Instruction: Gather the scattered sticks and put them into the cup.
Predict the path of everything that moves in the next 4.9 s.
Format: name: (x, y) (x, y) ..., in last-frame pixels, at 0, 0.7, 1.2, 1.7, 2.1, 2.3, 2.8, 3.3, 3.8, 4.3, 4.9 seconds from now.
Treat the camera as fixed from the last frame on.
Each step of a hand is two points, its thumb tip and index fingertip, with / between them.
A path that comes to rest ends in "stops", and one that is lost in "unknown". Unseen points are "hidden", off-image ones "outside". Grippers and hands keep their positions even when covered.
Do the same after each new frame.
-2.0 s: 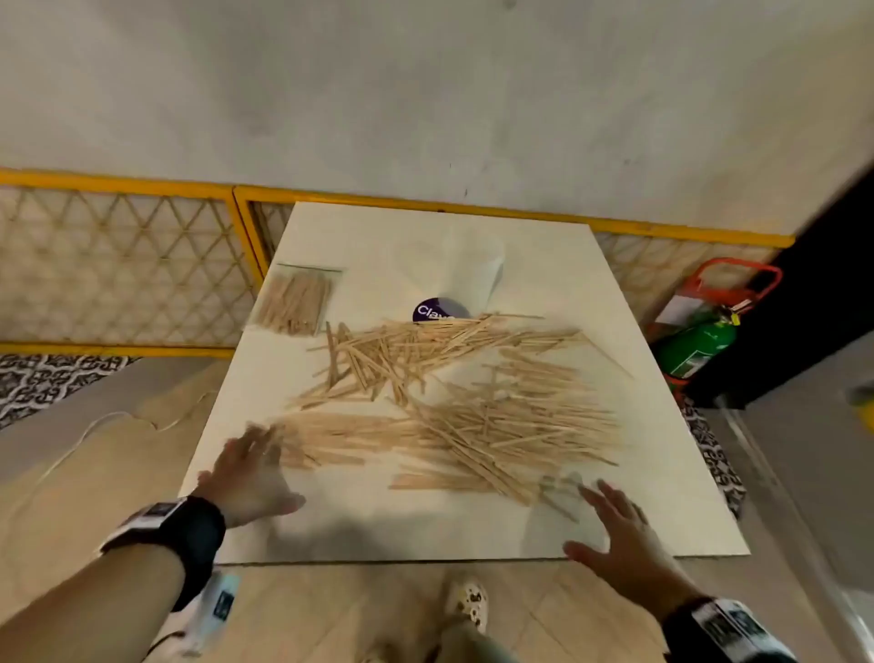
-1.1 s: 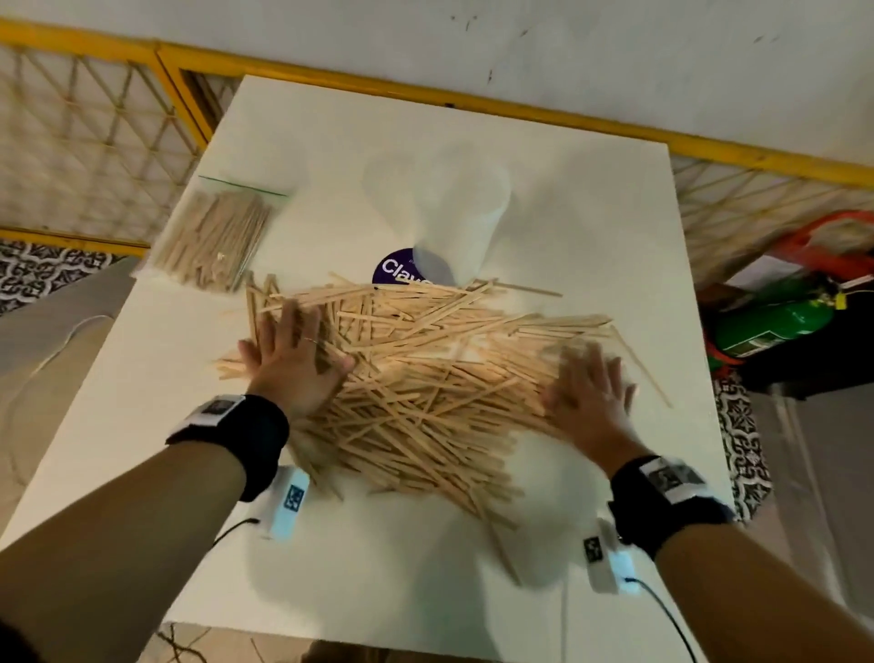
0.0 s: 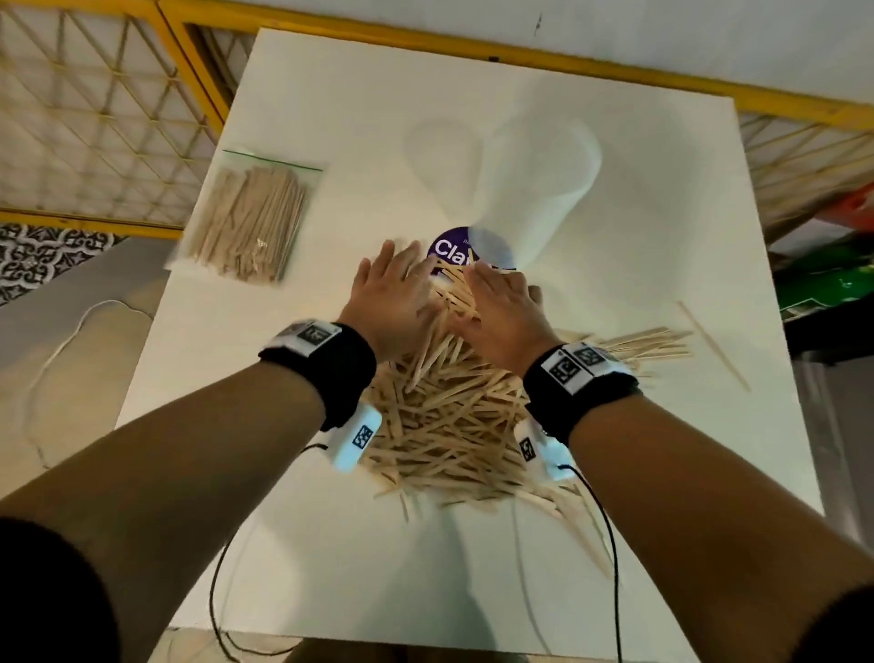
pile of loose wooden sticks: (448, 403) (465, 432) (479, 439) (493, 439) (493, 447) (494, 451) (473, 423) stops
bunch of wooden sticks: hidden hidden hidden hidden (478, 352) (480, 347) (501, 282) (480, 223) (494, 211) (538, 221) (604, 146)
left hand: (440, 294)/(432, 250) (441, 415)/(442, 316) (447, 400)/(450, 325) (445, 407)/(438, 340) (452, 383)/(428, 347) (446, 387)/(428, 343) (410, 318)/(399, 319) (467, 242)/(472, 249) (488, 227)/(508, 231) (515, 285)/(510, 264) (402, 255)/(445, 289)
right hand: (448, 316)/(467, 269) (479, 396)/(489, 301) (524, 416)/(527, 360) (533, 399)/(529, 348) (535, 379)/(532, 350) (542, 372)/(537, 350) (593, 315)/(587, 313) (500, 264)/(503, 275) (496, 245)/(478, 233) (485, 250)/(491, 239) (523, 168)/(537, 152)

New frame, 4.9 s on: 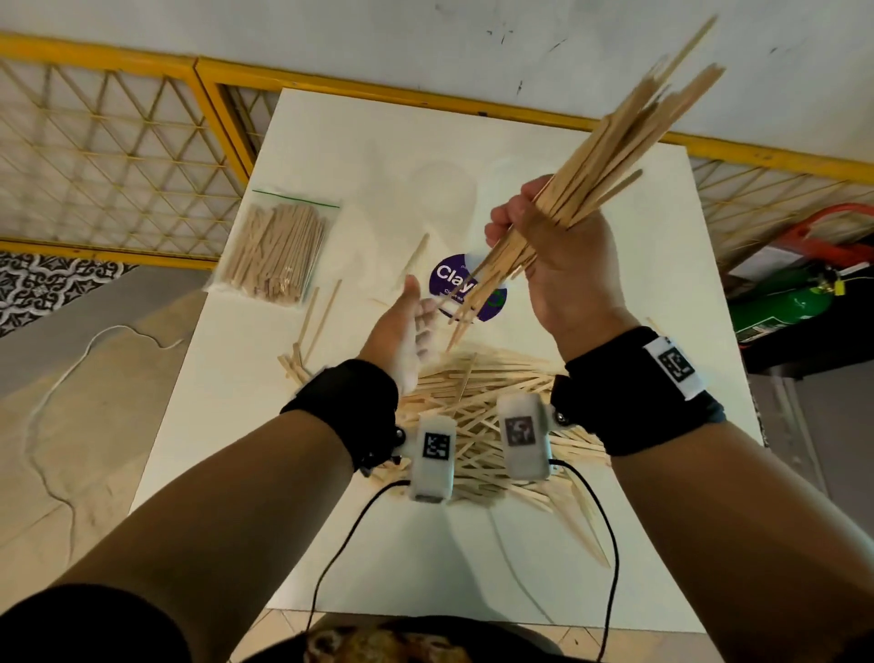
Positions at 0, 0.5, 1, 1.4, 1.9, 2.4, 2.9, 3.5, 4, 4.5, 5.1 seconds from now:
bunch of wooden sticks: (574, 191) (533, 207) (516, 230) stops
bunch of wooden sticks: hidden hidden hidden hidden hidden (464, 362) (481, 292) (497, 256) (510, 264) (512, 251) (472, 278)
left hand: (415, 277)/(449, 305) (435, 280)/(448, 305) (434, 348)/(420, 301) (364, 370)/(334, 328) (440, 428)/(416, 338) (426, 378)/(420, 356) (408, 328)/(412, 336) (484, 316)/(485, 306) (487, 345)/(479, 345) (492, 334)/(487, 340) (436, 297)/(463, 304)
right hand: (511, 210)/(521, 199) (483, 216)/(483, 210) (588, 164)/(610, 151) (585, 350)/(599, 325) (499, 394)/(500, 333) (516, 384)/(510, 360) (540, 318)/(542, 324) (489, 288)/(487, 263) (481, 272)/(474, 282) (465, 271)/(465, 259) (441, 276)/(443, 267)

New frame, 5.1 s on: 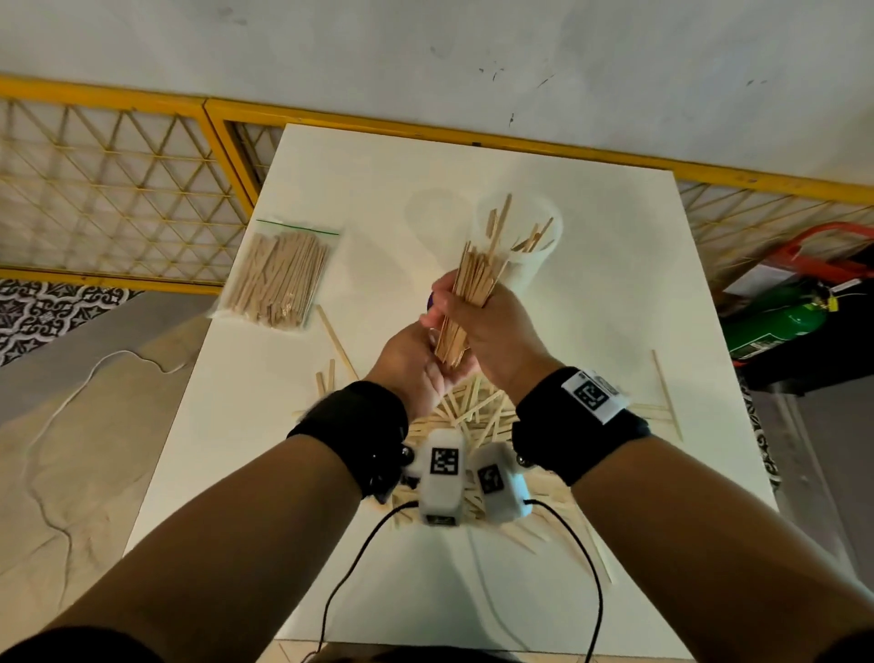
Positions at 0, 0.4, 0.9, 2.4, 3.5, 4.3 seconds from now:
pile of loose wooden sticks: (475, 435) (475, 435) (508, 449) (482, 459) (481, 435) (481, 435)
bunch of wooden sticks: (468, 301) (537, 191) (500, 248) (500, 248) hidden hidden
bunch of wooden sticks: hidden hidden hidden (467, 387) (482, 280) (517, 258)
left hand: (433, 320)/(459, 327) (404, 356)/(380, 324) (482, 417)/(469, 373) (427, 404)/(419, 377) (463, 329)/(471, 310) (486, 364)/(480, 342)
right hand: (437, 300)/(439, 292) (502, 171)/(525, 144) (575, 389)/(594, 364) (520, 400)/(510, 375) (473, 300)/(479, 276) (485, 271)/(487, 264)

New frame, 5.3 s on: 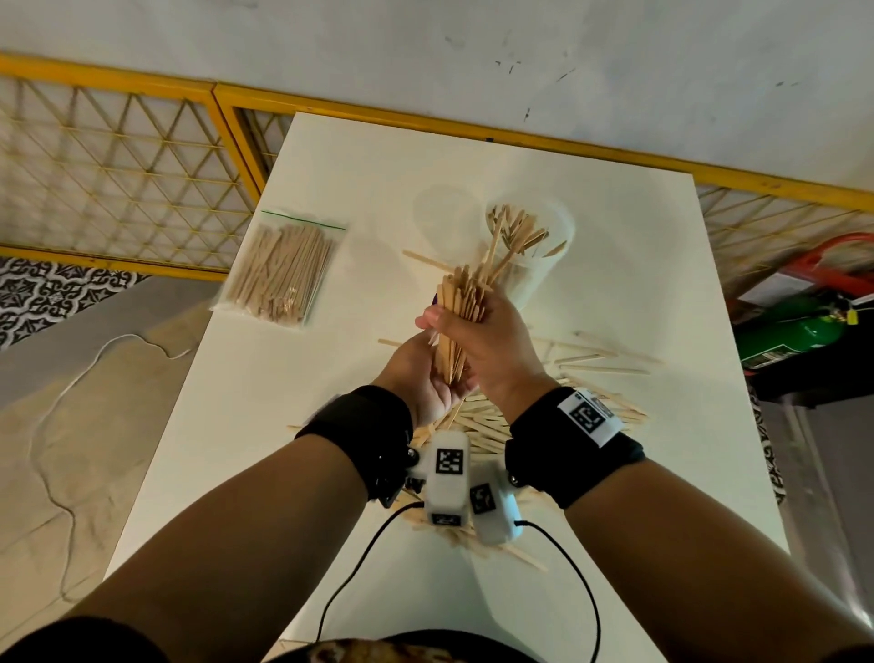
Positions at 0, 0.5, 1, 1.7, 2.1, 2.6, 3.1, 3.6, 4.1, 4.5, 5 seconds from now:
pile of loose wooden sticks: (485, 431) (485, 431) (485, 431) (488, 459) (465, 468) (484, 459) (438, 471) stops
bunch of wooden sticks: (460, 317) (506, 267) (515, 233) hidden hidden hidden hidden hidden hidden hidden hidden
bunch of wooden sticks: hidden hidden hidden hidden hidden (470, 403) (475, 362) (491, 314) (501, 317) (497, 289) (557, 194)
left hand: (443, 327)/(474, 344) (440, 325)/(461, 352) (459, 353)/(445, 315) (465, 450)/(458, 390) (402, 530)/(395, 415) (429, 421)/(431, 381) (384, 394)/(378, 387) (455, 376)/(453, 383) (465, 373)/(463, 371) (484, 369)/(486, 341) (385, 304)/(420, 322)
right hand: (427, 309)/(438, 297) (477, 259)/(469, 268) (590, 207)/(604, 193) (479, 362)/(477, 332) (498, 449)/(512, 393) (530, 417)/(520, 403) (564, 385)/(558, 382) (465, 339)/(468, 313) (470, 319)/(472, 316) (443, 322)/(456, 301) (494, 208)/(512, 184)

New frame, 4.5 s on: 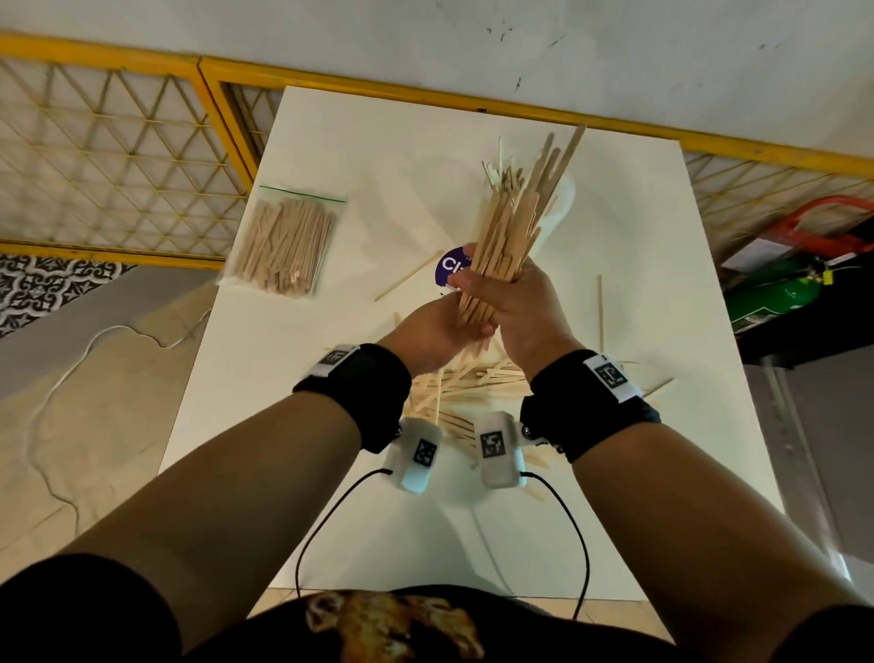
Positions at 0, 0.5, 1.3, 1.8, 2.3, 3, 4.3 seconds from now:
pile of loose wooden sticks: (467, 403) (467, 403) (467, 403) (467, 403) (467, 403) (467, 403) (516, 404)
bunch of wooden sticks: (505, 246) (572, 137) (481, 258) (578, 163) (531, 185) hidden hidden
left hand: (495, 323)/(494, 299) (395, 267)/(430, 284) (438, 299)/(466, 303) (482, 238)/(496, 256) (549, 213)/(484, 134) (447, 248)/(407, 217) (475, 443)/(450, 342)
right hand: (456, 278)/(467, 258) (510, 155)/(527, 132) (438, 251)/(445, 247) (545, 143)/(551, 136) (558, 146)/(577, 116) (538, 172)/(537, 142) (522, 468)/(559, 374)

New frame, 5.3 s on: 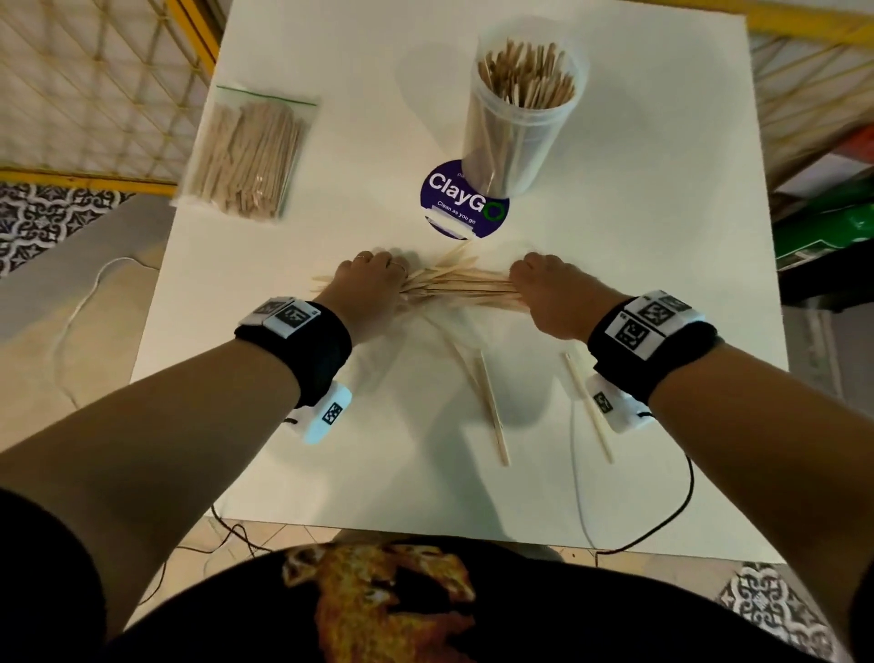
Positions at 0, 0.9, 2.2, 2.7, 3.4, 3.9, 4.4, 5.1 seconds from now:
pile of loose wooden sticks: (464, 308) (495, 302) (495, 302) (495, 302) (495, 302) (495, 302) (455, 303) (474, 332)
bunch of wooden sticks: (457, 284) (482, 248) (547, 101) (485, 200) (522, 78) hidden hidden hidden
left hand: (408, 293)/(398, 264) (471, 304)/(462, 284) (412, 194)/(476, 229) (462, 209)/(487, 226) (435, 178)/(415, 187) (531, 70)/(528, 37) (422, 360)/(396, 291) (468, 387)/(441, 298)
right hand: (537, 293)/(524, 280) (476, 256)/(457, 246) (479, 103)/(481, 109) (434, 173)/(449, 168) outside (607, 95)/(593, 90) (488, 313)/(513, 274) (471, 424)/(516, 337)

